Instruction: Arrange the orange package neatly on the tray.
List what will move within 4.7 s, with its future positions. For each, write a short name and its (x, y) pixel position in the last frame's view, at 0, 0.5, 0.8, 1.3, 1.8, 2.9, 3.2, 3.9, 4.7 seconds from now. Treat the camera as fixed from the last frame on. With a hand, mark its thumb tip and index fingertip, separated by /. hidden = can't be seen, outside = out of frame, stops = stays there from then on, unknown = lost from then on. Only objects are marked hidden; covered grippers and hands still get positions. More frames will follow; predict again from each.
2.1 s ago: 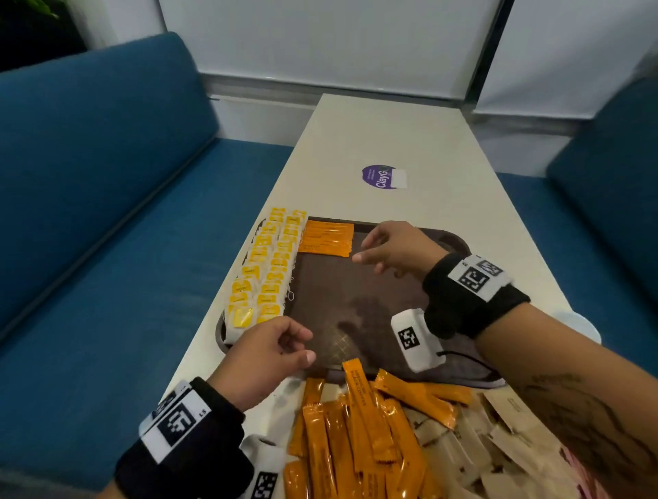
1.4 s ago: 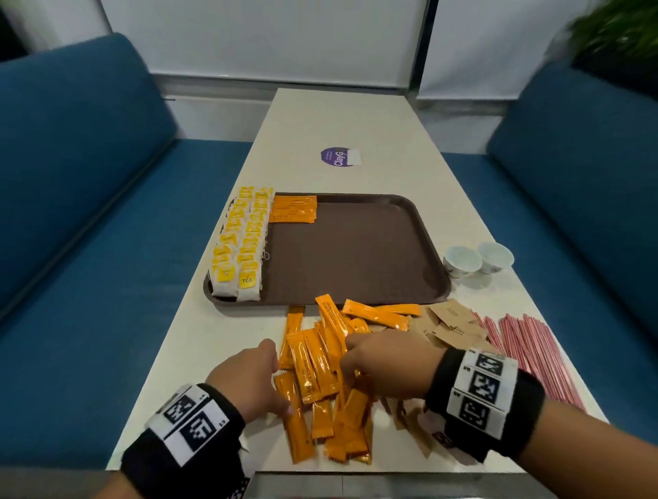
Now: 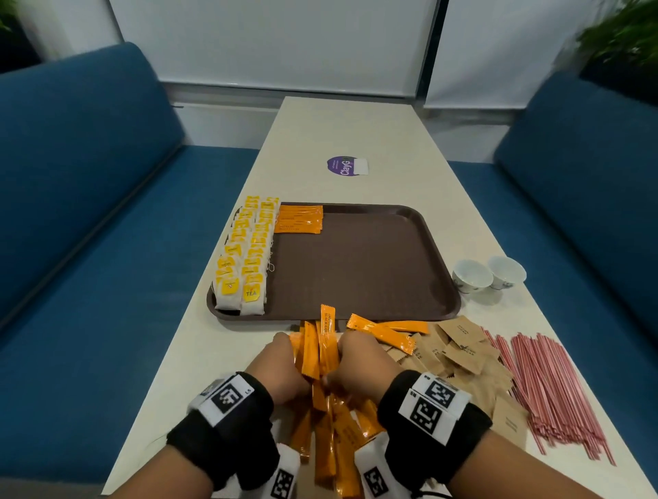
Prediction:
bunch of orange sachets: (319, 355) (320, 352) (315, 350) (310, 347) (315, 343) (318, 283) (312, 275) (255, 306) (255, 314)
bundle of orange sachets: (334, 432) (338, 413) (354, 411) (354, 411) (354, 411) (354, 411) (354, 411) (337, 416) (312, 402)
left hand: (319, 382)/(298, 358) (340, 326)/(319, 354) (330, 348)/(320, 362) (320, 353)/(313, 360) (324, 352)/(317, 359) (335, 284)/(340, 284) (337, 276)/(349, 270) (275, 326)/(280, 316) (277, 316)/(280, 313)
right hand: (322, 375)/(331, 370) (331, 363)/(334, 365) (323, 365)/(323, 358) (319, 363)/(320, 355) (332, 358)/(323, 337) (302, 304)/(329, 251) (304, 362)/(320, 243) (351, 420)/(314, 334) (329, 461)/(279, 390)

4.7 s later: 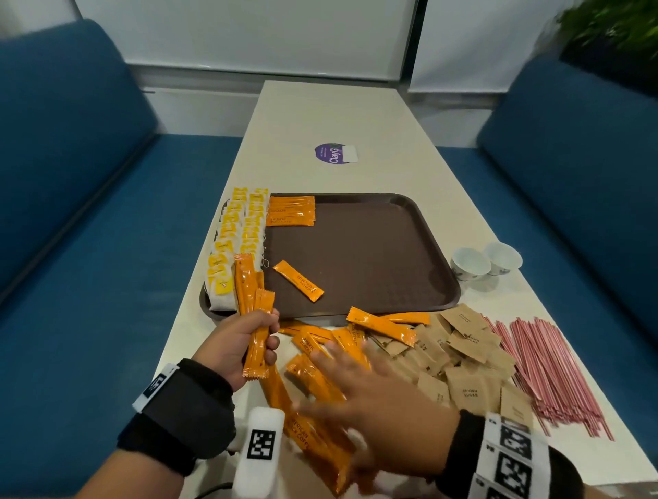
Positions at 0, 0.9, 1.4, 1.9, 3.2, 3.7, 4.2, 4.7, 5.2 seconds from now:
bunch of orange sachets: (254, 314) (253, 298) (239, 279) (258, 263) (256, 297) (269, 287) (269, 286) (280, 270) (261, 278)
orange coffee sachet: (298, 281) (298, 281) (290, 241) (309, 237) (290, 228) (290, 219) (290, 219) (290, 219) hidden
orange coffee sachet: hidden hidden hidden (268, 229) (275, 263) (291, 254) (335, 270) (305, 264) (310, 220)
bundle of orange sachets: (319, 401) (330, 370) stops
left hand: (278, 315)/(281, 312) (280, 295)/(276, 296) (264, 268)/(263, 274) (271, 243)/(280, 246) (275, 280)/(286, 286) (289, 271)/(299, 276) (295, 273)/(301, 272) (307, 259)/(305, 256) (272, 251)/(283, 266)
right hand: (341, 461)/(286, 393) (289, 276)/(305, 271) (295, 233)/(295, 219) (333, 229)/(330, 227) (301, 224)/(314, 224) (303, 247)/(293, 233) (360, 248)/(359, 243) (315, 250)/(320, 245) (327, 224)/(322, 220)

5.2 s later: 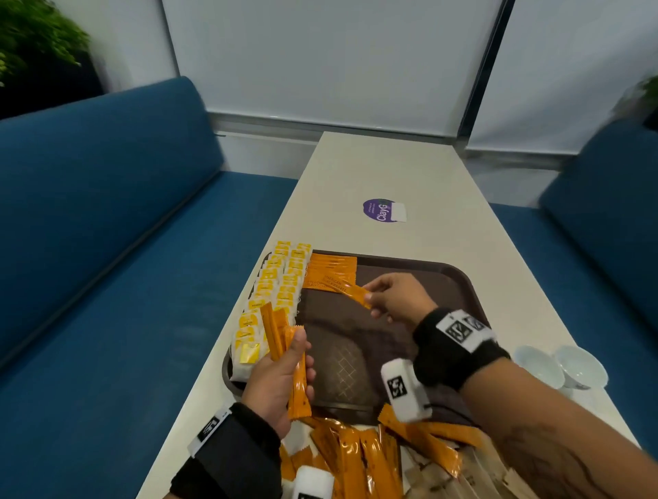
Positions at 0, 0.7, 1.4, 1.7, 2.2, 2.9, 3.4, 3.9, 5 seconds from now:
bunch of orange sachets: (288, 358) (286, 373) (300, 366) (300, 372) (293, 361) (284, 356) (292, 370) (294, 370) (291, 344)
orange coffee sachet: (350, 291) (327, 292) (328, 293) (328, 293) (328, 293) hidden hidden hidden hidden
orange coffee sachet: hidden hidden (313, 376) (326, 378) (328, 362) (345, 291) (324, 294) (327, 295) (326, 301)
left hand: (304, 329)/(313, 345) (304, 358)/(314, 356) (328, 352)/(328, 352) (326, 357)/(338, 366) (330, 358)/(320, 356) (311, 343)/(307, 353) (312, 351)/(314, 364) (319, 356)/(316, 363) (325, 361)/(313, 358)
right hand: (367, 297)/(363, 292) (343, 285)/(352, 289) (317, 333)/(320, 332) (347, 350)/(349, 343) (336, 357)/(340, 354) (372, 293)/(371, 287) (344, 290)/(347, 287) (339, 285)/(347, 280) (356, 333)/(348, 322)

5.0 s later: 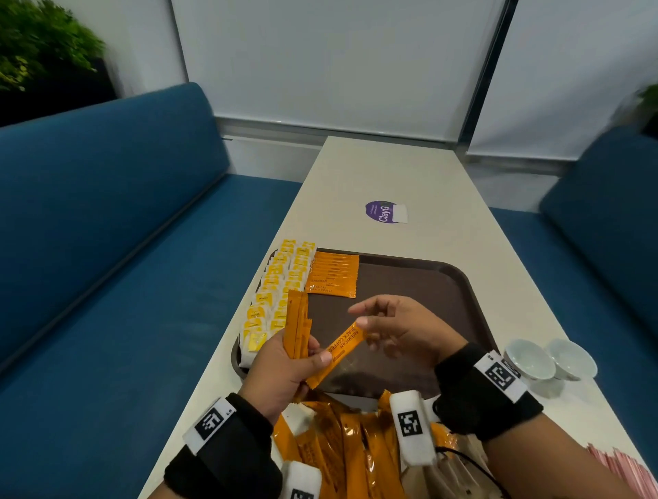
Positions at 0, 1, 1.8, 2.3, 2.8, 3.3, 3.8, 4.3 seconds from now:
bunch of orange sachets: (297, 331) (283, 344) (279, 351) (286, 350) (305, 354) (277, 338) (289, 345) (299, 355)
orange coffee sachet: (335, 354) (336, 290) (328, 292) (328, 292) (329, 289) (329, 289) hidden hidden
orange coffee sachet: hidden hidden hidden hidden (324, 342) (332, 319) (329, 294) (331, 300)
left hand: (328, 347)/(317, 345) (311, 337)/(301, 344) (307, 343)/(300, 349) (311, 338)/(310, 344) (332, 346)/(336, 349) (303, 329)/(306, 333) (304, 324)/(312, 344) (309, 335)/(321, 351)
right hand: (358, 322)/(351, 313) (361, 292)/(358, 290) (348, 290)/(354, 292) (342, 290)/(353, 293) (318, 319)/(323, 318) (355, 314)/(355, 307) (347, 296)/(349, 292) (342, 302)/(353, 294)

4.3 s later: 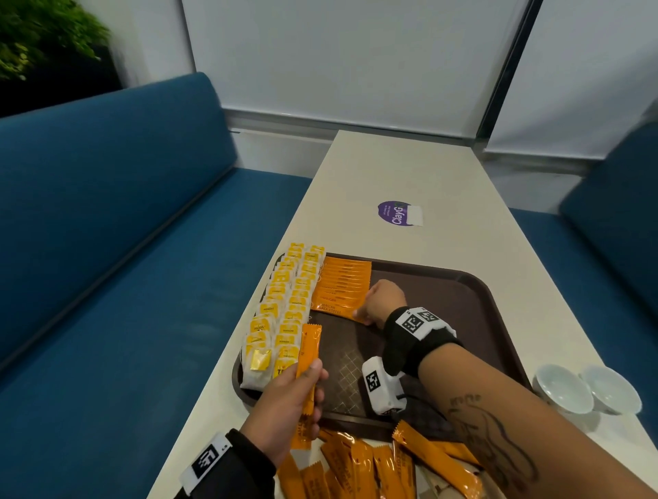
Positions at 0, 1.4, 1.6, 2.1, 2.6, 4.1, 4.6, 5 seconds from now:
orange coffee sachet: hidden (342, 386) (340, 382) (308, 337) (345, 320) (327, 328) (327, 328) hidden
orange coffee sachet: hidden (319, 383) (312, 377) (301, 379) (293, 385) (324, 391) (327, 374) (347, 320)
left hand: (317, 357)/(330, 374) (336, 371)/(344, 379) (339, 368)/(341, 367) (314, 340)/(324, 339) (297, 358)/(305, 357) (327, 376)/(327, 375) (317, 373)/(321, 378) (305, 402)/(312, 392)
right hand: (352, 313)/(365, 305) (361, 339)/(359, 339) (356, 342)/(358, 327) (330, 363)/(332, 359) (366, 317)/(367, 318) (327, 340)/(330, 323) (355, 353)/(346, 351) (374, 318)/(370, 316)

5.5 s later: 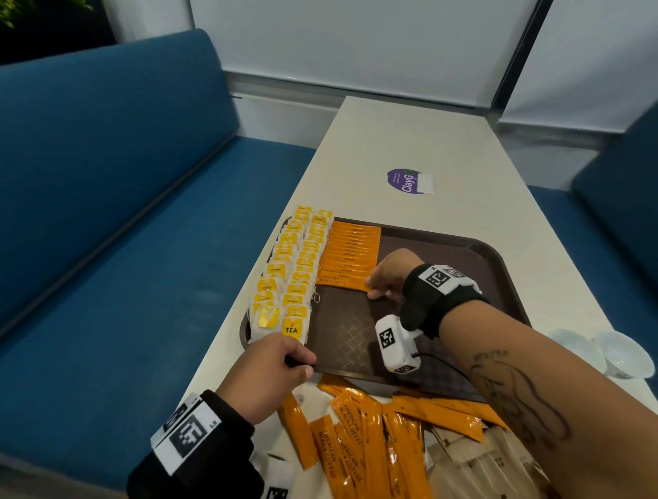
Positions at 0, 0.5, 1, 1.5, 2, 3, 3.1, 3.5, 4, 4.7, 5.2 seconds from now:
bundle of orange sachets: (368, 444) (368, 444) (352, 447) (339, 429) (343, 406) (341, 406) (335, 406) (332, 397) (340, 337) (303, 313) (261, 308)
orange coffee sachet: hidden hidden hidden hidden hidden hidden hidden hidden hidden (363, 387) (366, 339)
left hand: (314, 359)/(320, 352) (300, 427)/(310, 376) (330, 471)/(342, 430) (325, 466)/(339, 395) (343, 474)/(344, 382) (344, 479)/(334, 402) (341, 478)/(328, 404) (324, 469)/(314, 414) (397, 374)/(381, 343) (330, 304)/(332, 310) (286, 298)/(285, 301)
right hand: (368, 282)/(371, 286) (444, 399)/(438, 387) outside/(381, 447) (363, 480)/(362, 413) (345, 452)/(357, 419) (343, 468)/(361, 428) (342, 470)/(356, 432) (339, 460)/(347, 421) (348, 375)/(344, 392) (343, 412)/(361, 393) (403, 350)/(398, 379)

